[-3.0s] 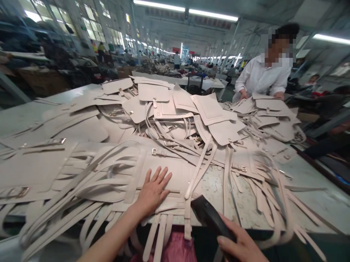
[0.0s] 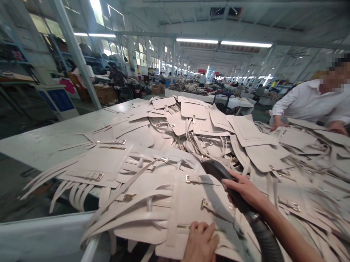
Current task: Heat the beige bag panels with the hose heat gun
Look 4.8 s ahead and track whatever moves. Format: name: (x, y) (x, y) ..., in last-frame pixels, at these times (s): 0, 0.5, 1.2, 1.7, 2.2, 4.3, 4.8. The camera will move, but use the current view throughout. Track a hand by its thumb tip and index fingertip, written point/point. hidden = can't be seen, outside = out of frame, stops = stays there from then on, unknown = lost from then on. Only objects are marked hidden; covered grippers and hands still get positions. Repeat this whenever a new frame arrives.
black hose heat gun: (224, 178) (237, 204) (228, 188) (313, 248) hidden (192, 177) (209, 185)
beige bag panel with straps: (178, 211) (176, 209) (178, 210) (185, 201) (193, 191) hidden (184, 205)
left hand: (219, 252)/(217, 239) (214, 252)/(216, 242) (208, 250)/(213, 240) unknown
right hand: (222, 180)/(218, 171) (237, 201)/(230, 192) (226, 186)/(222, 177) outside/(319, 248) unknown

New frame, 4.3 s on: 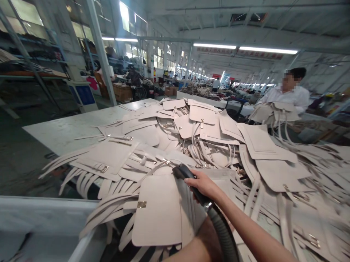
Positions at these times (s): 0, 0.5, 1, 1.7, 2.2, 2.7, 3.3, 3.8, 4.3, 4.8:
black hose heat gun: (192, 184) (210, 196) (202, 195) outside outside (229, 239) outside outside (218, 259) (219, 251)
beige bag panel with straps: hidden (181, 212) (181, 208) (189, 206) (189, 194) (188, 206) (188, 203) stops
right hand: (186, 181)/(183, 176) (212, 205)/(210, 189) (199, 199)/(196, 187) outside/(205, 247) outside/(211, 247) outside/(234, 233) outside outside outside/(218, 251) outside/(222, 241)

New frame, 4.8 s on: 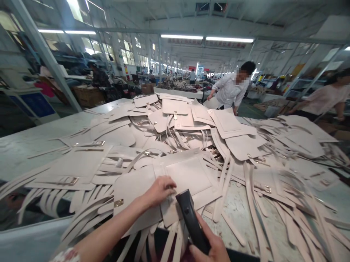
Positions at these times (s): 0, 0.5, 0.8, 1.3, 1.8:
black hose heat gun: (192, 221) (208, 193) (216, 179) (261, 193) (269, 226)
beige bag panel with straps: (163, 189) (163, 196) (164, 195) (179, 168) (174, 188)
left hand: (171, 190)/(174, 187) (160, 167)/(159, 162) (161, 170)/(160, 164) (197, 189)/(200, 189) (190, 219)/(193, 220)

